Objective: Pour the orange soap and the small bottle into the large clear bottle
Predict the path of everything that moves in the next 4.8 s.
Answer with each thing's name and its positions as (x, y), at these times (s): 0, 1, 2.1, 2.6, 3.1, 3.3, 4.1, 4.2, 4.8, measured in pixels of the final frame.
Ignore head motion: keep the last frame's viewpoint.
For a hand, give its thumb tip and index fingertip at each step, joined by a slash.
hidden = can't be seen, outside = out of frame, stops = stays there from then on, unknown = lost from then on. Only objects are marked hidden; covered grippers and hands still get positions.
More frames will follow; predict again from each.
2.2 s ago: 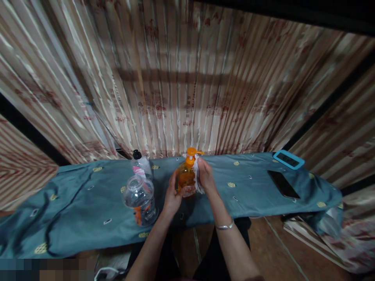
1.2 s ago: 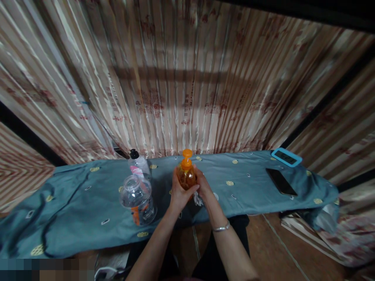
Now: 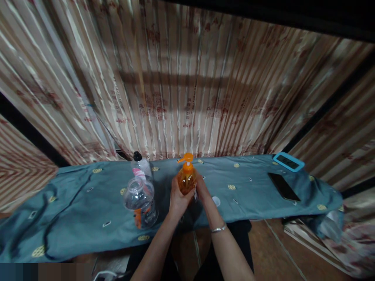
orange soap pump bottle: (187, 176) (181, 178) (212, 157) stops
left hand: (194, 189)/(183, 174) (190, 189)/(177, 175) (191, 204)/(191, 192) (192, 204)/(191, 193) (193, 206)/(192, 193) (194, 206)/(192, 193) (195, 215)/(193, 198) (191, 233)/(191, 213) (137, 249)/(130, 236)

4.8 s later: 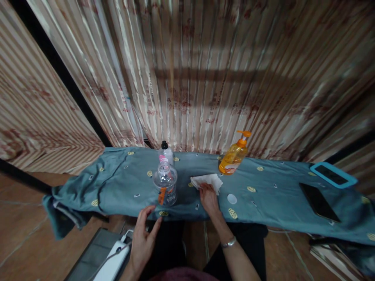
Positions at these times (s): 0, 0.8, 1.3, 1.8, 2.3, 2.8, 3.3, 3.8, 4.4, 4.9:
white paper tissue: (208, 183) (205, 193) stops
small clear bottle with pink label: (166, 156) (165, 156) (192, 162) (201, 178) stops
black bottle cap: (165, 145) (164, 145) (198, 145) (205, 165) (206, 164) (205, 165) (205, 166) (205, 166) (205, 163) (231, 171)
left hand: (160, 217)/(155, 207) (176, 195)/(152, 181) (173, 227)/(170, 215) (210, 184)/(194, 164) (208, 184)/(197, 169) stops
right hand: (200, 189)/(197, 188) (159, 152)/(164, 142) (192, 151)/(194, 151) (197, 170)/(202, 165) (201, 171)/(199, 162) (204, 171)/(208, 161) (201, 173)/(205, 163) (201, 172)/(204, 163) (201, 169)/(201, 163) (226, 175)/(227, 171)

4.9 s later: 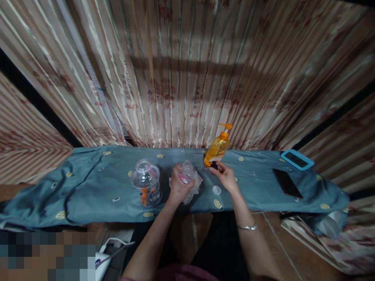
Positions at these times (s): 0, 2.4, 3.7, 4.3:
black bottle cap: (214, 165) (218, 177) hidden hidden
large clear plastic bottle: (147, 183) (192, 225) (224, 195) (225, 196)
left hand: (192, 180)/(180, 165) (203, 247)/(197, 219) (199, 174)/(196, 163) (198, 177)/(194, 164)

